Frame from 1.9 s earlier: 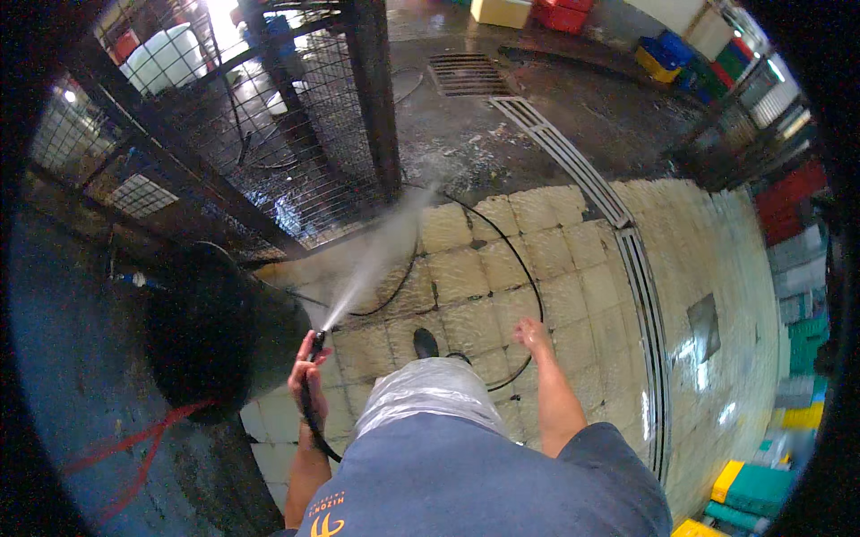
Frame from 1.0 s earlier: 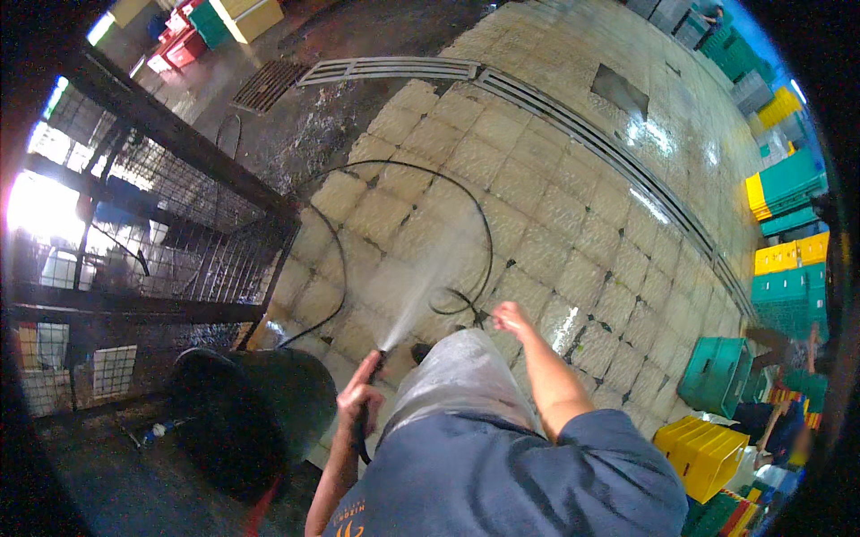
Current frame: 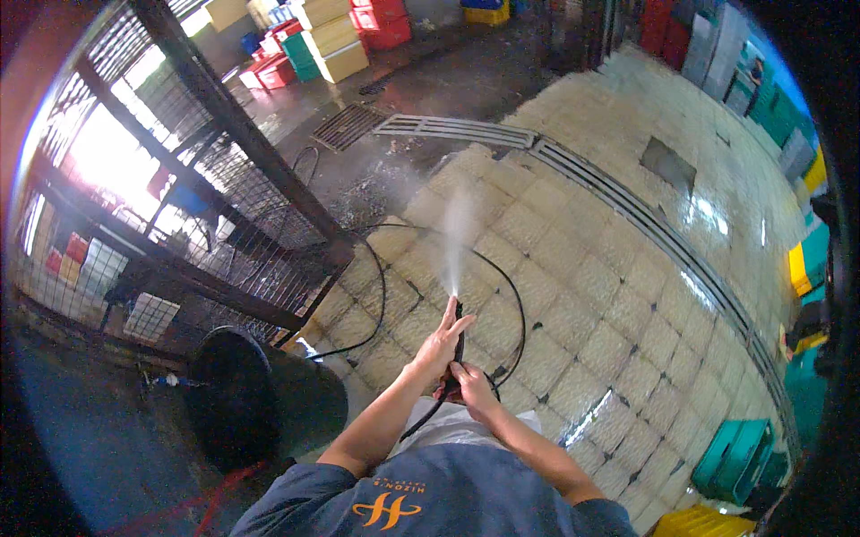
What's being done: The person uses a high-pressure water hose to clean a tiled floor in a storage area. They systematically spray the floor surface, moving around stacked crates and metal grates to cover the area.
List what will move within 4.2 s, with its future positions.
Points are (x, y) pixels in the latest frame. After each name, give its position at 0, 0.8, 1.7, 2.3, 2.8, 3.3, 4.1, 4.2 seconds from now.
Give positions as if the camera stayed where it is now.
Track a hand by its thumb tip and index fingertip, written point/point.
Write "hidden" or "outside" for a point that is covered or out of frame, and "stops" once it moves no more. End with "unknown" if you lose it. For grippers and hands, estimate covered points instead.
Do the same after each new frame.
black pressure hose with spray nozzle: (458, 322) (367, 357) (364, 350) (383, 327) (428, 311) (473, 266) (676, 269) (682, 270)
left hand: (460, 338)/(467, 324) (368, 364)/(374, 365) (362, 353)/(367, 355) (381, 331)/(382, 337) (426, 318)/(425, 327) (475, 274)/(474, 282) (592, 303)/(585, 308) (594, 305)/(587, 310)
right hand: (453, 362)/(444, 371) (600, 415)/(595, 424) (589, 444)/(586, 448) (593, 446)/(588, 450) (601, 418)/(595, 421) (603, 372)/(597, 376) (672, 280)/(663, 281) (679, 285)/(671, 285)

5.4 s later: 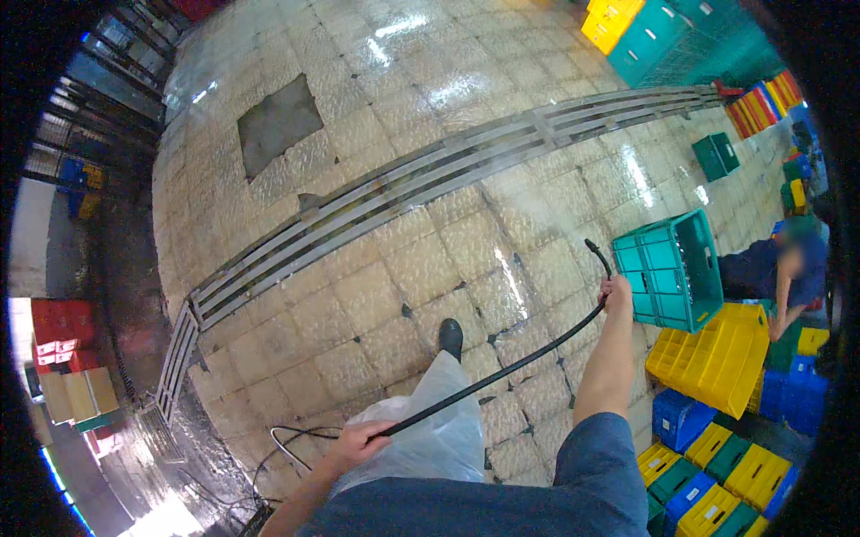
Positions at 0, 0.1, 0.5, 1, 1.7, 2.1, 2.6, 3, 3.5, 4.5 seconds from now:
black pressure hose with spray nozzle: (603, 263) (602, 252) (567, 229) (520, 237) (449, 271) (489, 254) (377, 292) (357, 304) (426, 372) (330, 456)
left hand: (388, 442)/(394, 425) (397, 434)/(404, 416) (392, 426)/(395, 408) (365, 451)/(365, 436) (343, 508)/(340, 502) (375, 487)/(374, 478) (369, 528)/(370, 524) (391, 479)/(378, 463) (434, 423)/(433, 410) (356, 478)/(343, 468)
right hand: (612, 276)/(607, 278) (610, 266)/(605, 269) (574, 247)/(572, 253) (523, 259)/(525, 263) (456, 291)/(460, 293) (507, 266)/(509, 272) (394, 294)/(397, 304) (379, 317)/(377, 325) (438, 382)/(438, 391) (429, 280)/(435, 282)

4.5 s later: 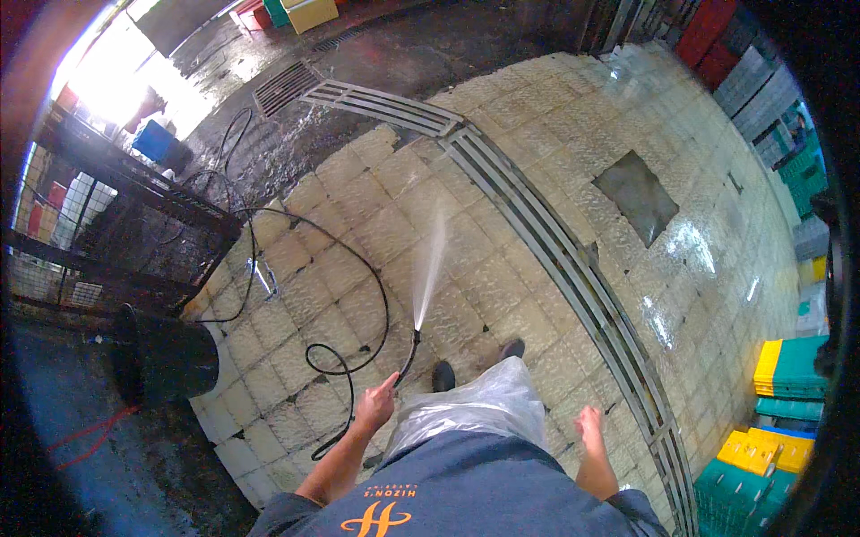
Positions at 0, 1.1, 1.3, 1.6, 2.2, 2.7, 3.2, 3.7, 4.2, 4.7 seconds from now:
black pressure hose with spray nozzle: (410, 357) (516, 232) (471, 188) (396, 120) (472, 356) (439, 282) (425, 210) (399, 173) (423, 163) (423, 143)
left hand: (394, 391)/(399, 373) (503, 283)/(500, 266) (482, 232)/(476, 221) (412, 147)/(398, 142) (470, 357)/(463, 359) (444, 282)/(432, 282) (429, 213)/(420, 217) (402, 174)/(397, 180) (428, 163)/(421, 169) (427, 143)/(420, 148)
right hand: (585, 405)/(582, 409) (486, 195)/(483, 188) (475, 190)/(471, 184) (459, 231)/(461, 248) (507, 157)/(504, 159) (538, 111)/(539, 114) (553, 127)/(555, 132) (574, 152)/(576, 158) (541, 124)/(542, 131) (545, 120)/(547, 127)

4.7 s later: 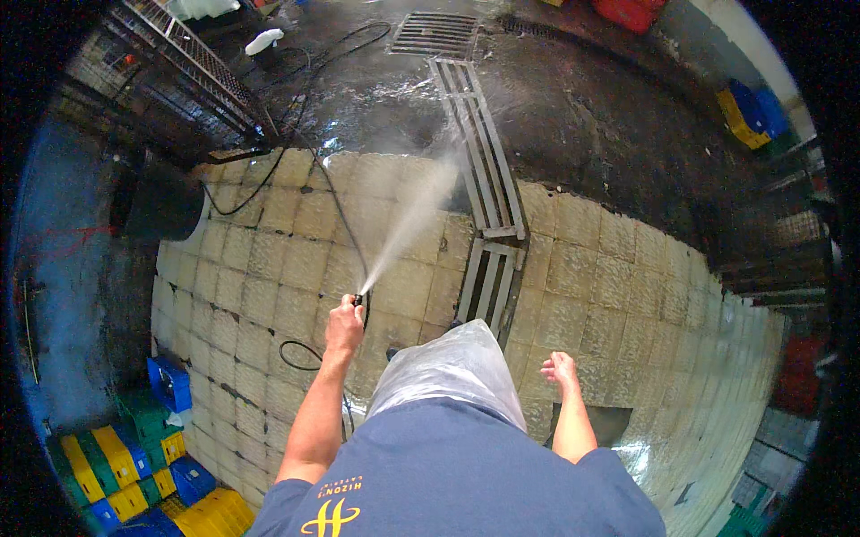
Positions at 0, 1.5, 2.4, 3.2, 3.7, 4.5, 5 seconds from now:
black pressure hose with spray nozzle: (359, 301) (279, 270) (290, 209) (282, 216) (234, 236) (246, 151) (203, 199)
left hand: (360, 307)/(354, 302) (279, 271)/(278, 269) (290, 211)/(289, 209) (277, 224)/(277, 219) (235, 237)/(234, 237) (245, 151)/(246, 151) (204, 197)/(205, 200)
right hand: (553, 351)/(549, 355) (530, 246)/(529, 251) (506, 217)/(506, 223) (381, 156)/(380, 159) (429, 183)/(435, 185) (379, 126)/(383, 132) (306, 129)/(312, 129)

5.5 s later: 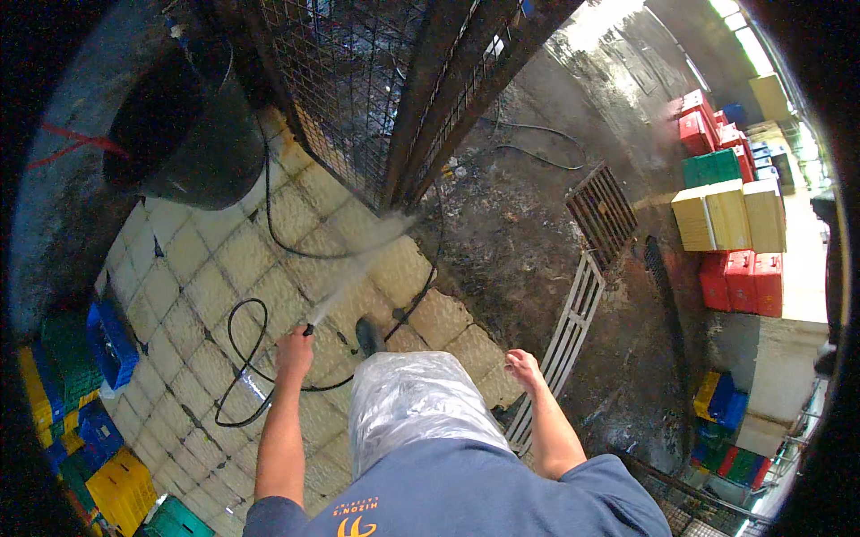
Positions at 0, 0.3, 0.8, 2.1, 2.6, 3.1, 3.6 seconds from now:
black pressure hose with spray nozzle: (308, 330) (360, 315) (359, 314) (422, 327) (467, 192) (467, 184) (475, 158)
small white scrap of litter: (461, 172) (461, 172) (461, 172) (461, 172) (445, 168) (442, 176) (495, 163)
left hand: (309, 337)/(305, 330) (360, 319)/(356, 313) (364, 321)/(357, 312) (432, 330)/(423, 333) (454, 351)/(443, 355) (458, 309)/(447, 314) (460, 268)/(446, 270)
right hand: (507, 355)/(506, 353) (509, 349)/(508, 346) (527, 350)/(524, 353) (470, 177)/(474, 186) (441, 177)/(449, 175) (442, 181)/(445, 184) (493, 166)/(496, 171)

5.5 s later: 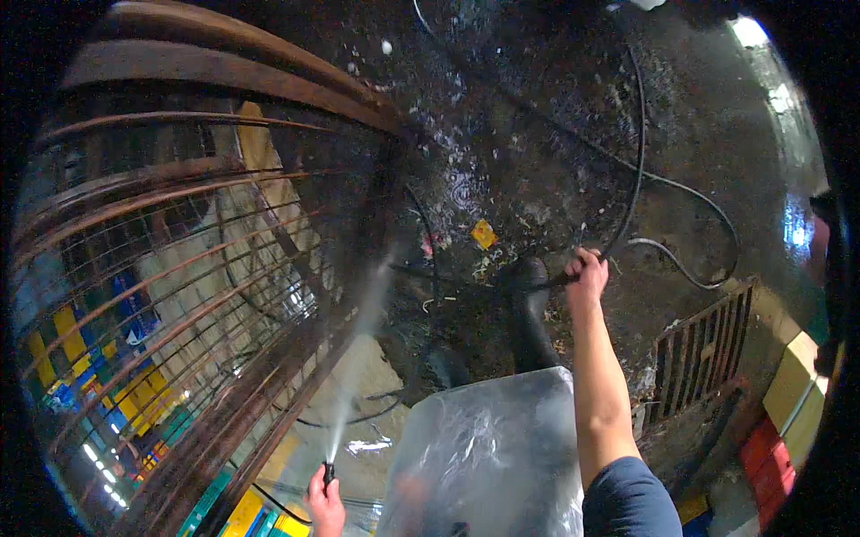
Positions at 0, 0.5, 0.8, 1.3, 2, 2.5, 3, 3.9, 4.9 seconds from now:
black pressure hose with spray nozzle: (328, 474) (308, 478) (306, 498) (309, 503) (345, 507) (395, 525) outside outside outside
left hand: (336, 485)/(325, 471) (318, 460)/(309, 446) (307, 457)/(301, 441) (308, 448)/(303, 431) (340, 420)/(344, 405) (386, 438)/(390, 418) outside (397, 535)/(400, 521) outside
right hand: (583, 248)/(592, 249) (676, 438)/(678, 440) (673, 506)/(664, 509) outside outside outside outside outside outside

